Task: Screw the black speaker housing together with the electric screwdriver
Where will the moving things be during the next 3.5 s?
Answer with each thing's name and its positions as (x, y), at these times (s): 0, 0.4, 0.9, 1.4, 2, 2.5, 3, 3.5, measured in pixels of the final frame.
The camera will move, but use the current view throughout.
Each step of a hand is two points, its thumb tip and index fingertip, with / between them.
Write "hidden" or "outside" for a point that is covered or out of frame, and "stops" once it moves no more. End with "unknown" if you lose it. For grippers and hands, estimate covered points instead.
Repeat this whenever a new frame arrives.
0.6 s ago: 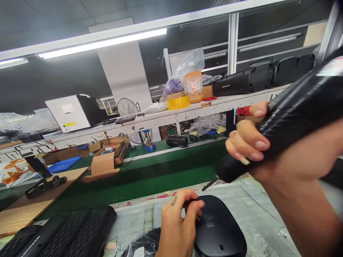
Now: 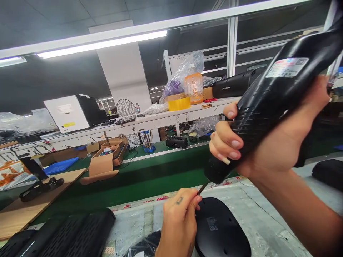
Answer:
black electric screwdriver: (268, 104) (234, 115) (216, 120) (217, 125) (199, 134) (224, 121) (253, 124) (253, 127)
left hand: (194, 195)/(203, 199) (200, 195)/(205, 202) (195, 200)/(205, 205) (194, 193)/(199, 196) (199, 201)/(197, 205) (198, 201)/(199, 204) (188, 237)/(173, 199) (227, 183)/(223, 183)

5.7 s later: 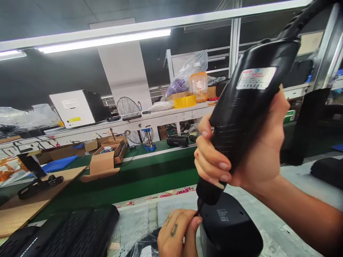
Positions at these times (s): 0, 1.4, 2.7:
black electric screwdriver: (244, 118) (202, 134) (293, 123)
left hand: (195, 216)/(201, 219) (187, 211)/(191, 214) (243, 252)/(227, 214)
right hand: (291, 71)/(211, 141) (220, 108)/(193, 162) (305, 84)/(253, 156)

